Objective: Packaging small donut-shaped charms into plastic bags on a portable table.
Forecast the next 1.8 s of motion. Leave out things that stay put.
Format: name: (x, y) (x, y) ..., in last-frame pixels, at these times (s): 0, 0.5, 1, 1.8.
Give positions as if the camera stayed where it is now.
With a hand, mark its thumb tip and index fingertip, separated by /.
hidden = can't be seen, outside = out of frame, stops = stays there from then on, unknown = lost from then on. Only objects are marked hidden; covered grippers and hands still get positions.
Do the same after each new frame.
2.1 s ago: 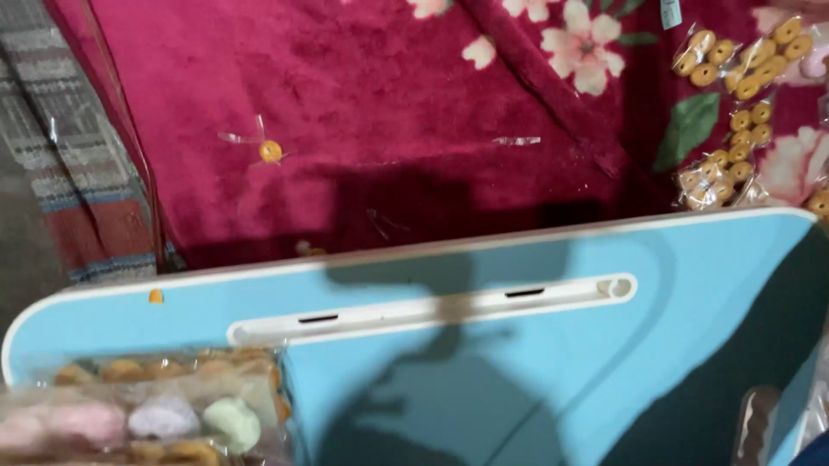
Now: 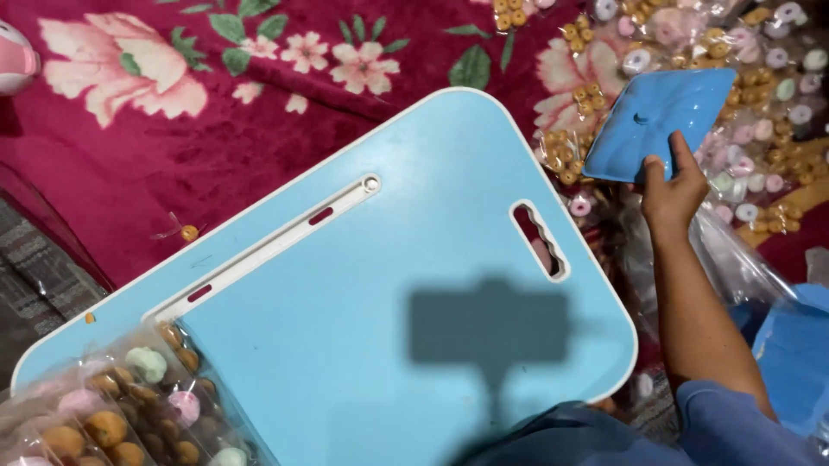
blue plastic lid: (658, 124) (776, 174) (572, 197) (572, 197)
stack of clear plastic bags: (712, 259) (712, 259) (665, 271) outside
right hand: (653, 154)/(677, 133) (799, 226)/(812, 193) (674, 262)/(719, 245) outside

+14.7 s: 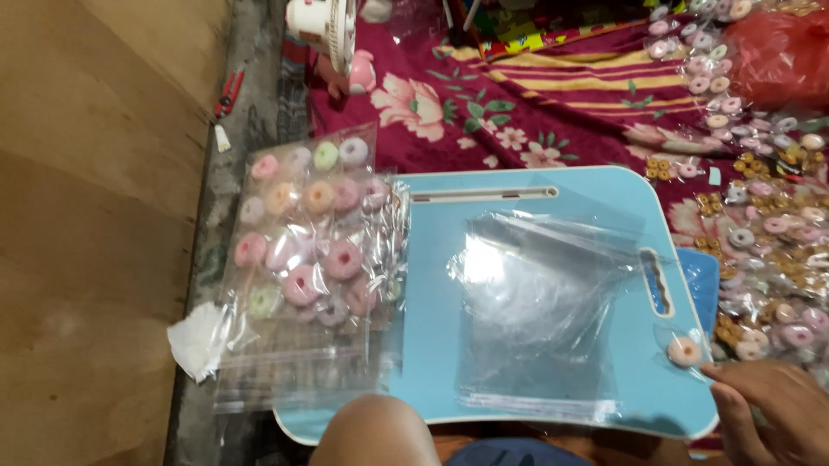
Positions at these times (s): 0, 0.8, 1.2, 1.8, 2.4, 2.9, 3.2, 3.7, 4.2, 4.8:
single clear plastic bag: hidden hidden hidden (522, 304) (568, 307) (532, 285) (529, 297) (524, 297) (520, 292) (526, 298)
right hand: (716, 393)/(702, 373) (548, 356)/(550, 322) (535, 350)/(530, 335) (558, 319)/(561, 304) (658, 310)/(672, 312) (583, 355)/(578, 329) (590, 338)/(596, 314) (582, 347)/(618, 312) (582, 320)/(591, 317) (540, 363)/(523, 370)

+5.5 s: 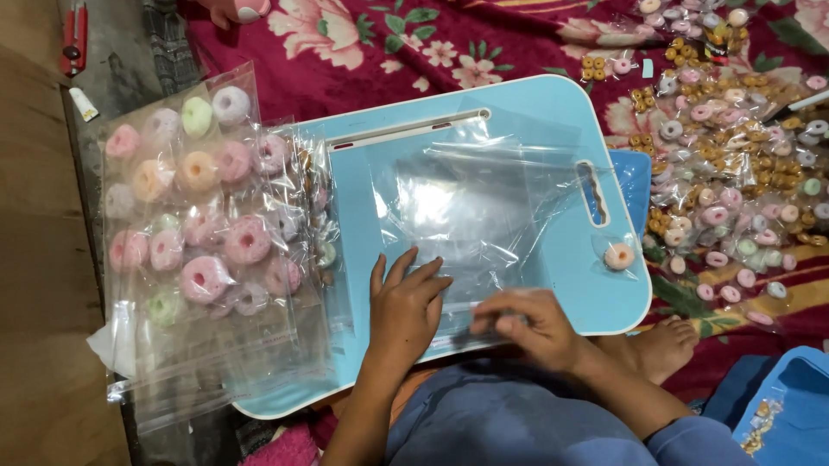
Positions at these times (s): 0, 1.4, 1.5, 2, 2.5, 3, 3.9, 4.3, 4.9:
single clear plastic bag: (447, 214) (439, 217) (439, 215) (456, 216) (456, 214) (456, 217) (456, 224) (457, 227) (460, 231)
wrapped peach donut charm: (618, 255) hidden hidden (482, 276) (481, 265) (481, 256) (465, 188) (468, 194) (462, 197)
left hand: (437, 291)/(451, 284) (417, 292)/(446, 272) (414, 293)/(447, 271) (454, 283)/(464, 255) (465, 290)/(477, 262) (466, 293)/(473, 262) (490, 322)/(515, 287) (495, 346)/(525, 320) (482, 277)/(465, 239)
right hand: (488, 328)/(468, 308) (609, 278)/(608, 240) (636, 270)/(625, 231) (488, 290)/(480, 295) (473, 287)/(468, 265) (473, 303)/(460, 271) (453, 249)/(454, 209) (463, 266)/(464, 227) (457, 272)/(448, 234)

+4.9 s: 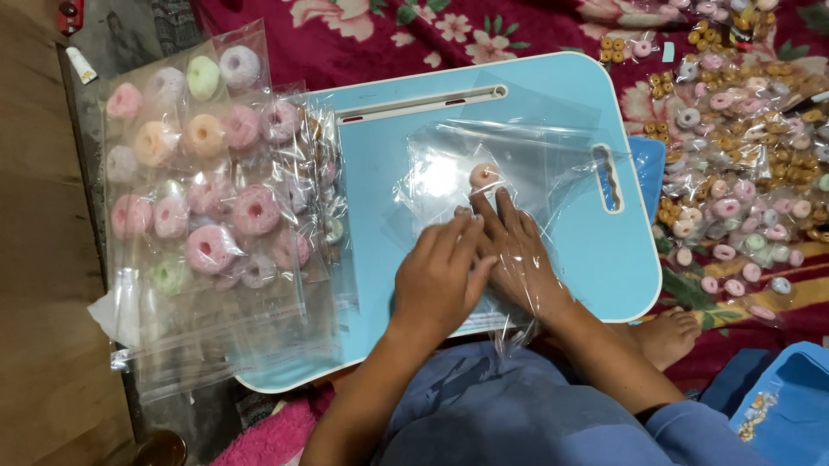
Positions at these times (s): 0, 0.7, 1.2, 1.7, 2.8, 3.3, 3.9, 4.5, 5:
wrapped peach donut charm: (484, 177) (494, 156) stops
wrapped pink donut charm: hidden hidden hidden hidden hidden (612, 211) (574, 263) (517, 273) (521, 274)
left hand: (499, 261)/(483, 222) (492, 241)/(466, 190) (495, 228)/(467, 187) (482, 217)/(466, 175) (487, 206)/(481, 156) (505, 335)/(507, 282) (481, 313)/(478, 307) (473, 299)/(470, 297) (479, 283)/(480, 285)
right hand: (470, 256)/(462, 216) (472, 252)/(471, 209) (480, 290)/(477, 242) (709, 196)/(716, 165) (754, 231)/(760, 226) (642, 224)/(637, 214) (600, 255)/(607, 223) (538, 263)/(535, 264) (532, 296)/(528, 307)

